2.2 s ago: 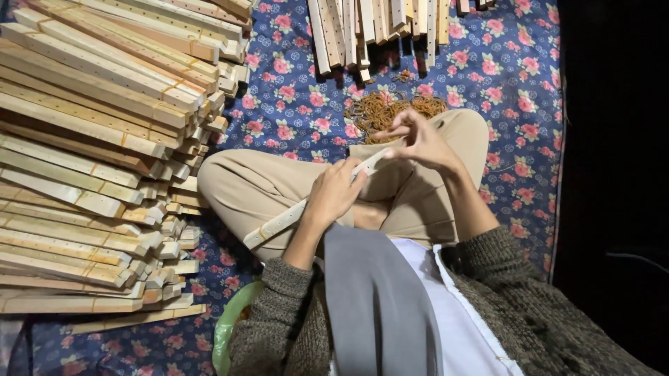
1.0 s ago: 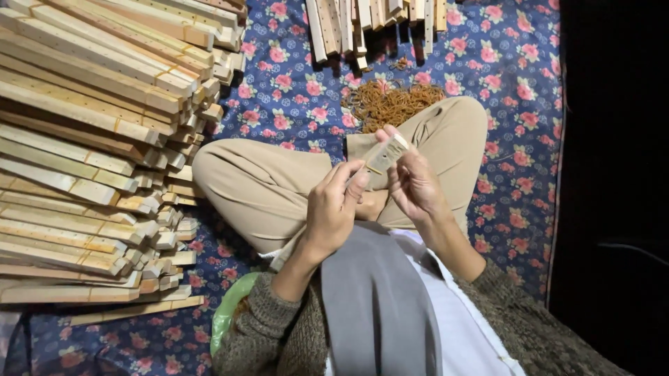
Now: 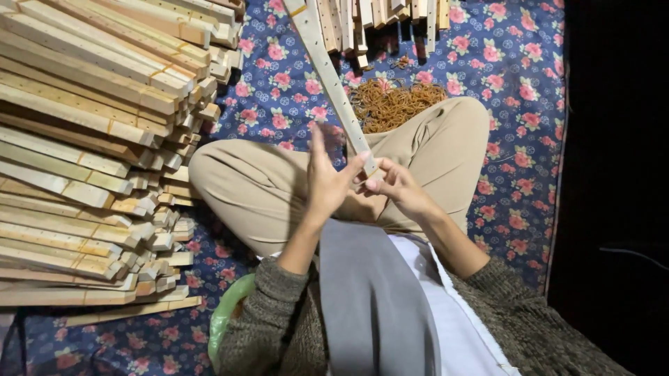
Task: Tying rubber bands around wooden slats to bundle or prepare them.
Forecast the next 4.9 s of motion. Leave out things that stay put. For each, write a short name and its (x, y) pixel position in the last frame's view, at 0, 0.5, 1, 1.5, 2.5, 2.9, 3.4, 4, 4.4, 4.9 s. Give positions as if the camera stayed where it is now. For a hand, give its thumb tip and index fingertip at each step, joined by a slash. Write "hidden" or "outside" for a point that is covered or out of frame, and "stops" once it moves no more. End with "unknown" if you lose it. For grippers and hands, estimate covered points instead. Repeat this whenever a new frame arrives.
whitish wooden slat bundle: (331, 84) (340, 100) (334, 100) (85, 70) (42, 71) stops
cream wooden slat bundle: hidden hidden hidden hidden hidden outside (350, 21) (342, 90) (322, 140) (302, 170)
left hand: (372, 151)/(318, 120) (367, 161)/(359, 149) (364, 165)/(358, 155) (189, 124)/(146, 112) (333, 73)/(336, 61) (340, 51)/(337, 52) (353, 63)/(353, 63) (348, 110)/(347, 108) (310, 172)/(297, 154) (339, 152)/(334, 132)
right hand: (365, 184)/(361, 165) (367, 182)/(360, 187) (357, 179)/(352, 171) (189, 137)/(183, 115) (338, 58)/(339, 51) (350, 55)/(361, 49) (369, 23)/(379, 28) (367, 110)/(366, 115) (350, 108)/(380, 77) (351, 132)/(369, 108)

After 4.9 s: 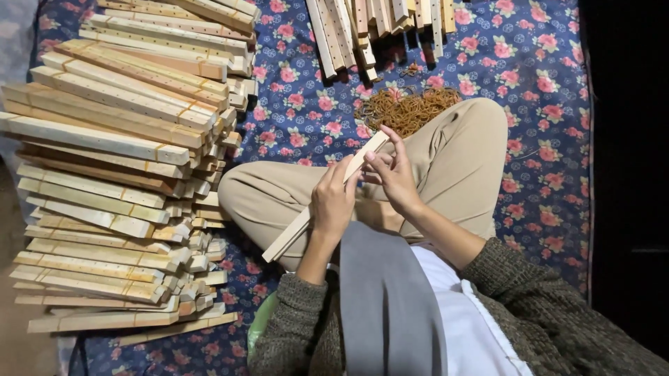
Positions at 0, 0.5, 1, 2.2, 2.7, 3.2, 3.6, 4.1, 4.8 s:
orange rubber band: hidden hidden hidden hidden (403, 97) (395, 130) (437, 221) (387, 142) (387, 151)
left hand: (359, 175)/(351, 157) (362, 174)/(355, 157) (361, 177)/(355, 159) (368, 170)/(357, 178) (367, 172)/(357, 178) (368, 175)/(360, 179) (364, 176)/(355, 180) (363, 176)/(355, 181) (372, 181)/(361, 182)
right hand: (368, 154)/(384, 128) (370, 157)/(384, 131) (371, 158)/(384, 131) (384, 95)/(383, 94) (400, 102)/(405, 95) (403, 122)/(399, 115) (420, 168)/(415, 167) (392, 151)/(391, 144) (388, 168)/(387, 133)

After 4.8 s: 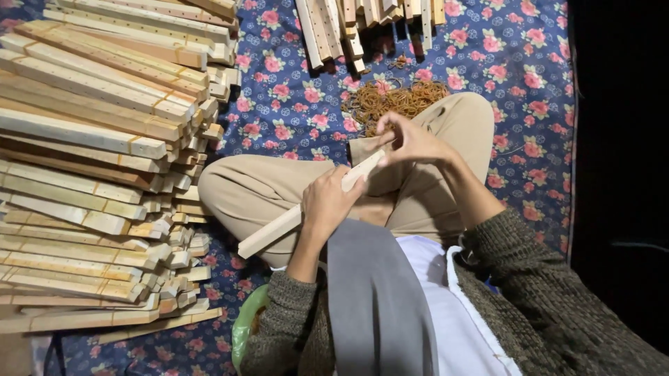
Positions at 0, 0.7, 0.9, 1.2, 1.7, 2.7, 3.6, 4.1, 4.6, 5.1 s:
cream wooden slat bundle: (314, 204) (339, 192) (336, 195) (281, 192) (318, 86) (362, 114) (343, 176) (331, 193) stops
orange rubber band: (380, 148) (372, 163) (371, 164) (378, 182) (386, 176) (370, 209) (310, 228) (281, 236) (282, 230) (279, 231)
left hand: (364, 179)/(352, 179) (369, 180)/(356, 166) (370, 184)/(356, 171) (368, 192)/(348, 178) (350, 131)/(323, 108) (382, 159)/(377, 141) (341, 194)/(334, 174) (380, 160)/(364, 163) (375, 157)/(365, 165) (376, 156)/(365, 166)
right hand: (381, 166)/(380, 130) (413, 156)/(412, 126) (403, 160)/(395, 127) (383, 189)/(379, 160) (378, 186)/(375, 184) (360, 215)/(349, 211) (393, 135)/(396, 102) (387, 139)/(385, 124) (392, 87)/(398, 82) (401, 83)/(402, 82)

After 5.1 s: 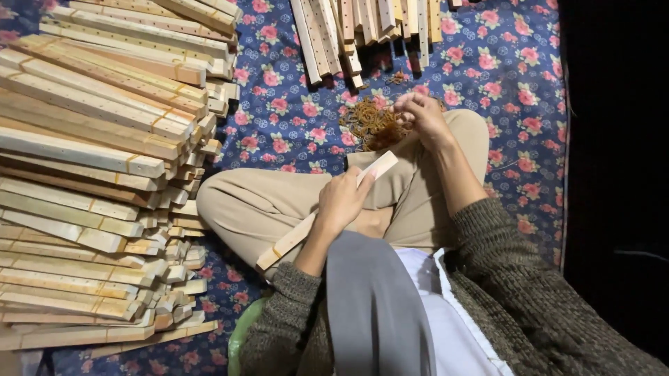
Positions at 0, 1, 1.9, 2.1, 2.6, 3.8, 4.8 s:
cream wooden slat bundle: (327, 210) (336, 202) (294, 188) (316, 147) (345, 142) (341, 142) (68, 160)
orange rubber band: (276, 252) hidden (219, 178) (259, 107) (317, 78) (310, 94) hidden
orange rubber band: (400, 111) (366, 170) (380, 209) (383, 205) hidden hidden hidden
left hand: (372, 176)/(362, 184) (358, 186)/(355, 186) (374, 217)/(362, 201) (359, 179)/(304, 151) (380, 208)/(369, 184) (382, 210)/(366, 185) (101, 165)/(72, 168)
right hand: (397, 102)/(398, 100) (426, 196)/(415, 182) (378, 231)/(369, 215) (381, 213)/(373, 210) (375, 216)/(370, 223) (365, 232)/(369, 227) (94, 196)/(88, 181)

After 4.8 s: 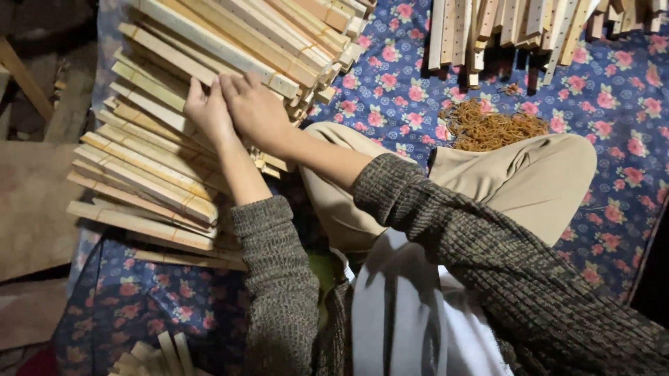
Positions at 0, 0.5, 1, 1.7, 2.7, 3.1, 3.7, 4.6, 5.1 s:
cream wooden slat bundle: (188, 66) (174, 65) (183, 78) stops
tan perforated wooden slat bundle: hidden hidden (446, 3) (445, 37) (401, 188) (397, 188) (399, 189) stops
orange rubber band: hidden hidden hidden hidden hidden hidden hidden (475, 142) (458, 154)
left hand: (219, 79)/(192, 73) (220, 85)/(184, 76) (424, 71)/(423, 62) (429, 109)/(419, 91) (393, 201)/(376, 168) (435, 174)/(433, 151) (440, 168)/(425, 155) (443, 172)/(429, 174) (444, 177)/(434, 174)
right hand: (224, 100)/(225, 84) (242, 94)/(231, 77) (434, 83)/(443, 66) (441, 102)/(455, 106) (448, 147)/(461, 120) (454, 154)/(464, 129) (453, 153)/(459, 132) (478, 136)/(474, 130) (445, 175)/(455, 140)

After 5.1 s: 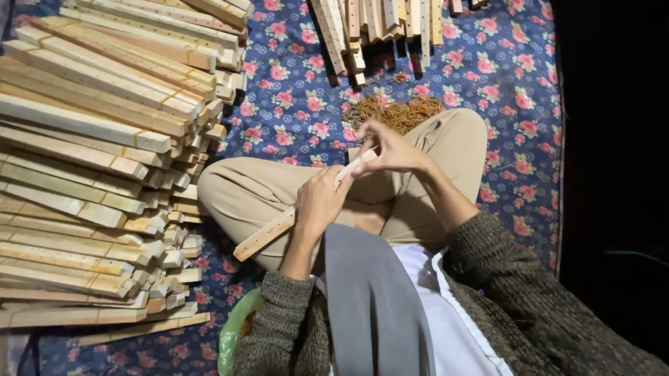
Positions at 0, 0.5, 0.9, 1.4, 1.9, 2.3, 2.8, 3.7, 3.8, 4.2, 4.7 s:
tan perforated wooden slat bundle: (306, 205) (314, 202) (308, 215) (286, 160) (337, 113) (343, 129) (361, 128) (337, 192) (331, 197) (327, 200) (313, 205)
orange rubber band: (365, 149) (350, 153) (372, 180) (366, 198) (374, 195) hidden hidden (279, 239) (275, 237) (273, 239) (262, 251)
left hand: (350, 176)/(346, 174) (335, 170)/(334, 166) (362, 195)/(352, 184) (358, 181)/(360, 140) (349, 132)/(319, 110) (362, 138)/(349, 119) (378, 154)/(350, 129) (347, 199)/(341, 178) (359, 191)/(341, 169) (367, 178)/(355, 178) (351, 178)/(343, 183)
right hand: (358, 172)/(359, 136) (402, 180)/(399, 151) (379, 183)/(380, 151) (369, 207)/(361, 200) (372, 199)/(369, 200) (363, 194)/(357, 197) (388, 146)/(380, 125) (396, 146)/(396, 124) (385, 153)/(386, 133) (373, 112)/(370, 106) (380, 106)/(375, 95)

